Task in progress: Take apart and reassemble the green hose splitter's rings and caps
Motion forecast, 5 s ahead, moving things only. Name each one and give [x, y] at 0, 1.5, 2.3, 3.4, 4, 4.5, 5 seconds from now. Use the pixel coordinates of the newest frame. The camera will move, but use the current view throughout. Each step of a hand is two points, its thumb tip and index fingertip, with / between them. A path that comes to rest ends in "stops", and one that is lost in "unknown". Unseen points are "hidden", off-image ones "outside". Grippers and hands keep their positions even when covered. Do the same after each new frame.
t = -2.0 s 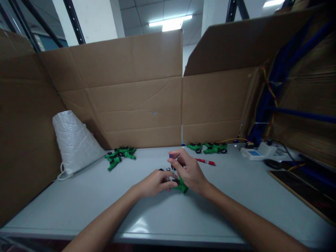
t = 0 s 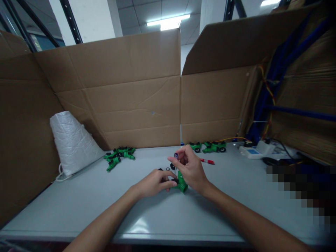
green Y-shaped hose splitter: [180, 183] [179, 183] [165, 167] [163, 162] [162, 159] [147, 151] [146, 151]
blue-handled screwdriver: [176, 163] [177, 164] [186, 160] [194, 183] hidden hidden hidden
left hand: [178, 185]/[177, 185] [177, 185]/[177, 183] [164, 164]/[166, 163] [161, 159]/[161, 160] [160, 160]/[161, 159] [148, 150]/[147, 151] [144, 151]/[145, 150]
right hand: [171, 158]/[177, 155] [169, 160]/[176, 159] [187, 145]/[183, 146] [186, 164]/[185, 160] [186, 163]/[185, 159] [168, 170]/[163, 167] [169, 175]/[159, 172]

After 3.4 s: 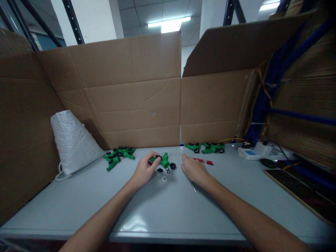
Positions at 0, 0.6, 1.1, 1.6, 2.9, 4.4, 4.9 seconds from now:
green Y-shaped hose splitter: [163, 162] [162, 159] [147, 152] [146, 151] [156, 158] [151, 158] [158, 160]
small black valve lever: [160, 170] [160, 170] [160, 170] hidden hidden hidden [172, 159]
left hand: [160, 159]/[161, 160] [160, 160]/[161, 159] [148, 150]/[147, 151] [144, 151]/[145, 150] [159, 164]/[157, 154] [156, 161]/[153, 155] [164, 166]/[158, 152]
right hand: [186, 164]/[184, 161] [185, 163]/[184, 159] [168, 170]/[163, 167] [168, 175]/[158, 172] [170, 167]/[164, 164] [169, 172]/[169, 170] [170, 161]/[171, 161]

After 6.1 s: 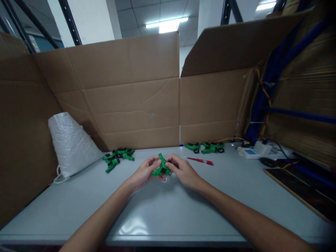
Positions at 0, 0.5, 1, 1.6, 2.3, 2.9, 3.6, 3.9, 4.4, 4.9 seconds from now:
right hand: [166, 164]/[167, 167] [168, 159]/[169, 161] [170, 157]/[169, 158] [170, 155]/[172, 160] [171, 154]/[172, 160] [168, 158]/[169, 160] [167, 164]/[169, 159] [168, 163]/[170, 162] [168, 162]/[170, 163] [167, 165]/[169, 165]

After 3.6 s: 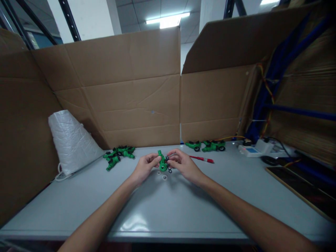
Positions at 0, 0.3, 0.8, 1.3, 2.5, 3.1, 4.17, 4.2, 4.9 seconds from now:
left hand: [163, 158]/[164, 159] [163, 158]/[165, 161] [163, 159]/[165, 161] [163, 159]/[166, 162] [163, 159]/[163, 169] [164, 158]/[162, 170] [164, 157]/[167, 166] [164, 157]/[167, 167] [164, 157]/[167, 159]
right hand: [167, 162]/[169, 157] [168, 161]/[170, 160] [168, 160]/[170, 161] [167, 163]/[169, 163] [167, 164]/[170, 163] [167, 164]/[170, 164] [167, 160]/[170, 169] [167, 160]/[171, 169] [167, 156]/[171, 165]

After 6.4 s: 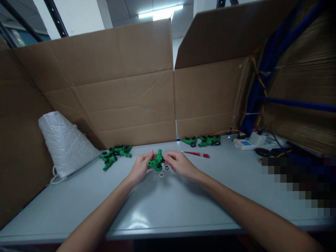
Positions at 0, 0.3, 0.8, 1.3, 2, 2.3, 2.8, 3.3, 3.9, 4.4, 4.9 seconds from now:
green Y-shaped hose splitter: [157, 163] [159, 161] [157, 160] [158, 161] [158, 164] [158, 164] [157, 162] [154, 158] [148, 154] [150, 156] [152, 156]
small black valve lever: [162, 160] [164, 159] [162, 159] [162, 159] hidden hidden hidden [158, 157] [151, 151] [152, 153] [154, 152]
left hand: [154, 151]/[162, 158] [158, 156]/[161, 152] [163, 164]/[161, 153] [163, 163]/[158, 156] [163, 166]/[156, 157] [163, 166]/[156, 158] [163, 165]/[156, 157] [158, 157]/[153, 152] [151, 150]/[146, 148] [152, 150]/[148, 148] [152, 151]/[149, 145]
right hand: [162, 155]/[167, 165] [163, 154]/[167, 163] [162, 155]/[166, 164] [162, 157]/[164, 160] [162, 160]/[168, 161] [162, 160]/[168, 161] [162, 159]/[167, 161] [164, 157]/[163, 156] [163, 176]/[162, 177] [164, 177]/[164, 179] [163, 171]/[163, 173]

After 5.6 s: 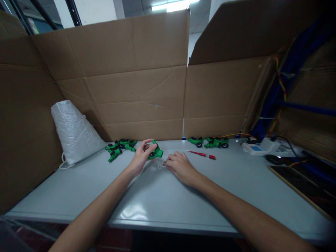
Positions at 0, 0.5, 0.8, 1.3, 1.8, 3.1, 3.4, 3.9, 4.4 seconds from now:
green Y-shaped hose splitter: [156, 151] [165, 184] [167, 185] stops
small black valve lever: [165, 163] [171, 178] stops
left hand: [157, 145]/[154, 141] [173, 179]/[176, 171] [173, 181]/[174, 172] [173, 181]/[176, 176] [161, 151]/[161, 154] [164, 167]/[165, 166] [164, 166]/[164, 166] [163, 164]/[163, 166] [161, 159]/[159, 163]
right hand: [167, 167]/[163, 167] [172, 162]/[170, 162] [176, 155]/[176, 158] [180, 153]/[181, 155] [178, 157]/[174, 155] [176, 161]/[172, 158] stops

